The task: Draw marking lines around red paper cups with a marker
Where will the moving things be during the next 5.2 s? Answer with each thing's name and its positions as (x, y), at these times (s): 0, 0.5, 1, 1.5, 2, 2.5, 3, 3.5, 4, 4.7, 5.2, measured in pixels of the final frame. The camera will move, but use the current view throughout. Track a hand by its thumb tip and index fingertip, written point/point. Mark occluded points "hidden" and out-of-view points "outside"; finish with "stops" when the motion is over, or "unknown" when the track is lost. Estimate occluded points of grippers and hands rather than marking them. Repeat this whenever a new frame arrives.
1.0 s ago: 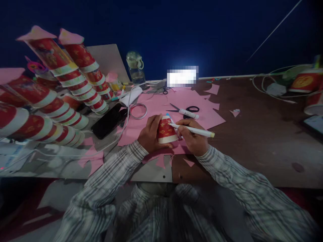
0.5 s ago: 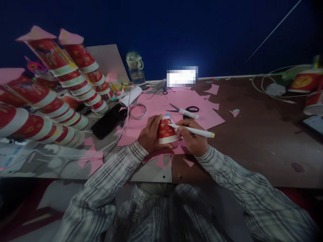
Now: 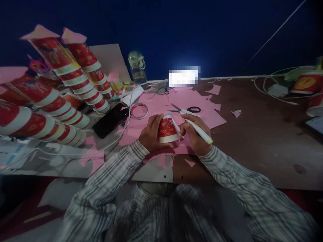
white marker with yellow end: (198, 130) (184, 133) (186, 135) (187, 135) (195, 132) stops
left hand: (175, 150)/(163, 113) (173, 147)/(157, 109) (172, 147)/(157, 108) (171, 143)/(158, 110) (172, 139)/(161, 112) stops
right hand: (186, 123)/(181, 116) (175, 139)/(170, 122) (178, 133)/(172, 125) (178, 135)/(175, 126) (187, 130)/(177, 123) (182, 130)/(175, 126) stops

